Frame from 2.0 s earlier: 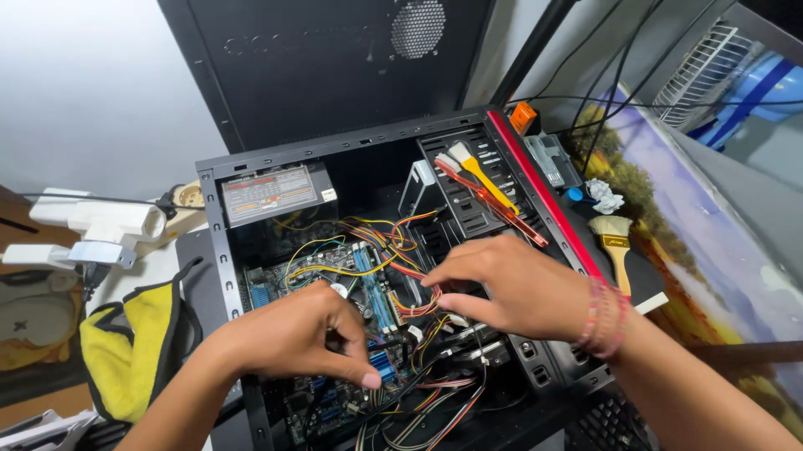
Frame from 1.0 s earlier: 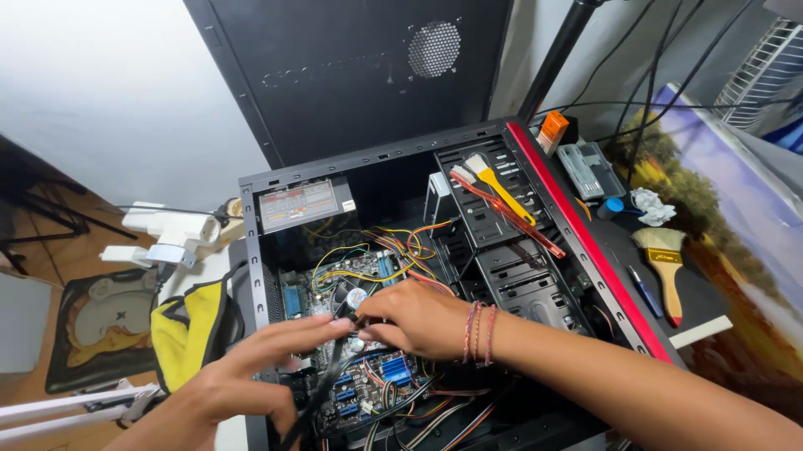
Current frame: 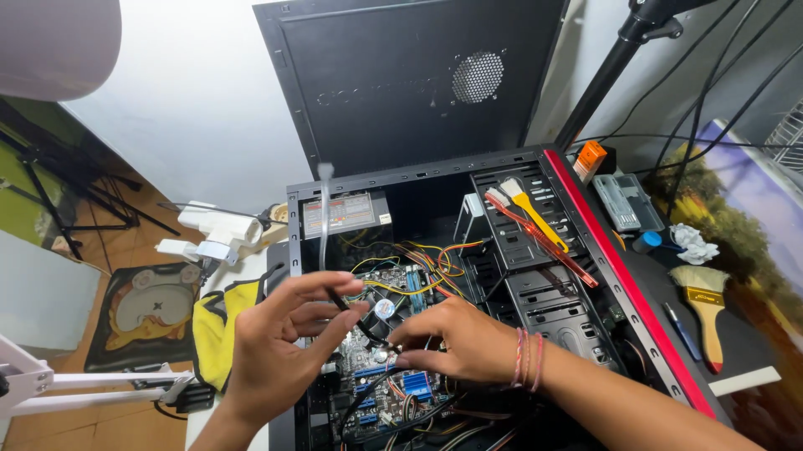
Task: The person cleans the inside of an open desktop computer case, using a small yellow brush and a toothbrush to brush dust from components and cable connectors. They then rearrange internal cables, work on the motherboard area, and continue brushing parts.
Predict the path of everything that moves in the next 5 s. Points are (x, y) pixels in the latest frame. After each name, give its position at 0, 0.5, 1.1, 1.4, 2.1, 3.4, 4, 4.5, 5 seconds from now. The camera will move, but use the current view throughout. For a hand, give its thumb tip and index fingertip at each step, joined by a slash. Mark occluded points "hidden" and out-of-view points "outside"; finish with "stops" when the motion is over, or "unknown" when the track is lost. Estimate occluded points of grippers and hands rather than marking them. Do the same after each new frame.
black SATA cable: (336, 298) (359, 266) (403, 314) (401, 315) (397, 310) (412, 339) (406, 420) (410, 417) (399, 351)
left hand: (354, 317)/(344, 271) (358, 284)/(358, 242) (401, 335)/(397, 331) (399, 325)/(402, 313) (367, 335)/(380, 310) (383, 310)/(377, 300) (375, 450)/(400, 402) (377, 432)/(392, 409) (477, 408)/(460, 405)
right hand: (405, 363)/(392, 346) (407, 370)/(395, 359) (417, 299)/(411, 284) (416, 305)/(409, 295) (446, 324)/(441, 307) (488, 389)/(493, 368) (487, 413)/(464, 391) (498, 410)/(502, 388) (499, 407)/(513, 378)

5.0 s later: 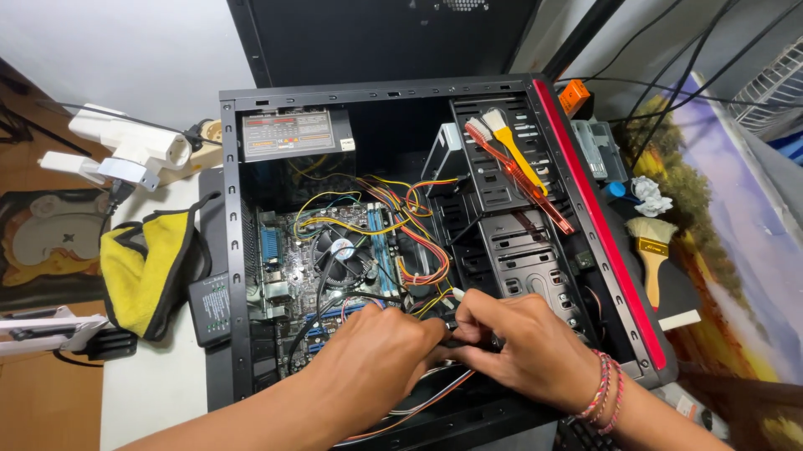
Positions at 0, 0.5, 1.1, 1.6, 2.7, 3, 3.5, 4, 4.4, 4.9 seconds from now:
left hand: (433, 354)/(416, 352) (411, 363)/(429, 342) (431, 353)/(423, 348) (425, 352)/(430, 341) (423, 341)/(424, 333) (423, 344)/(428, 336) (429, 346)/(432, 341) (429, 350)/(434, 344) (425, 343)/(433, 336) (430, 352)/(423, 343)
right hand: (456, 353)/(473, 325) (494, 353)/(489, 322) (485, 349)/(489, 323) (483, 349)/(489, 323) (479, 346)/(484, 320) stops

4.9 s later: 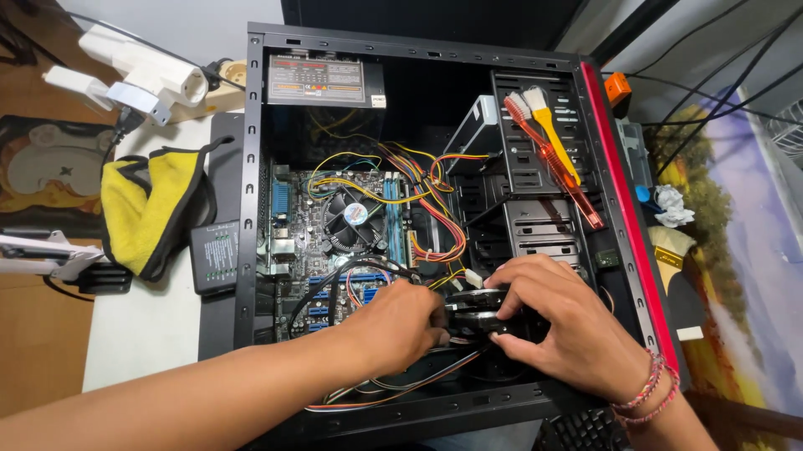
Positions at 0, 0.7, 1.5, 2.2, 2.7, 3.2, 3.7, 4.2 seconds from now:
black SATA cable: (360, 262) (359, 263) (357, 263) (356, 261) (353, 263) (346, 262) (375, 329) (375, 329)
left hand: (443, 340)/(436, 330) (438, 330)/(436, 325) (454, 326)/(460, 310) (444, 335)/(459, 328) (438, 329)/(451, 317) (444, 339)/(450, 330) (394, 278)/(373, 238) (366, 297)/(380, 286)

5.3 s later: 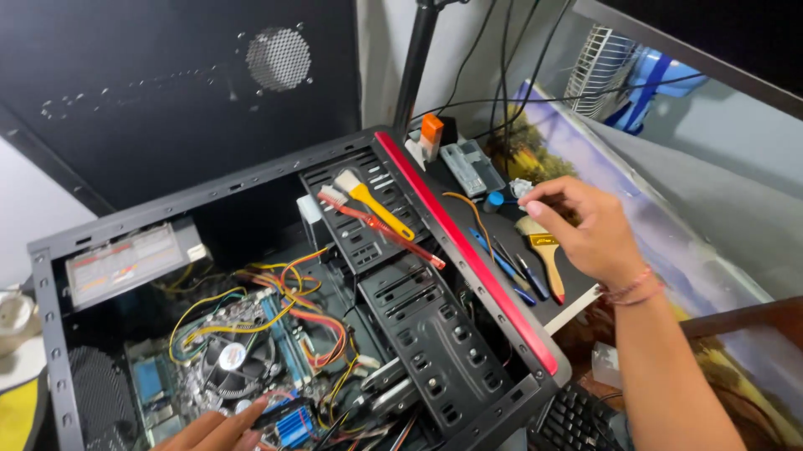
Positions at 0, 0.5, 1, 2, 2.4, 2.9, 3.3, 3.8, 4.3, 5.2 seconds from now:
orange SATA cable: (473, 208) (486, 203) (484, 146) (360, 196) (338, 233) (285, 235) (309, 268) (298, 274) (300, 273) (291, 288)
red toothbrush: (381, 228) (381, 228) (381, 228) (381, 228) (381, 228) (381, 228) (381, 228) (381, 228) (356, 196) (343, 187)
right hand: (532, 209)/(529, 201) (488, 220)/(496, 217) (492, 185)/(495, 187) (454, 239)/(423, 229) (391, 247)/(362, 235) (381, 207)/(367, 180) (316, 262)/(293, 238) (333, 198)/(342, 196) (370, 210)/(379, 202) (346, 193)/(335, 184)

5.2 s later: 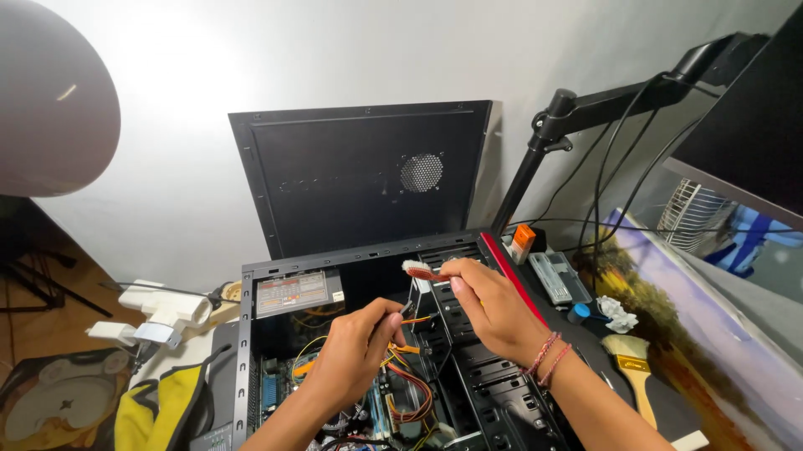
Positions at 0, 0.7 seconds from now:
red toothbrush: (445, 277) (426, 297)
left hand: (398, 316)/(402, 319) (383, 297)/(390, 314)
right hand: (454, 282)/(445, 273) (428, 301)/(433, 300)

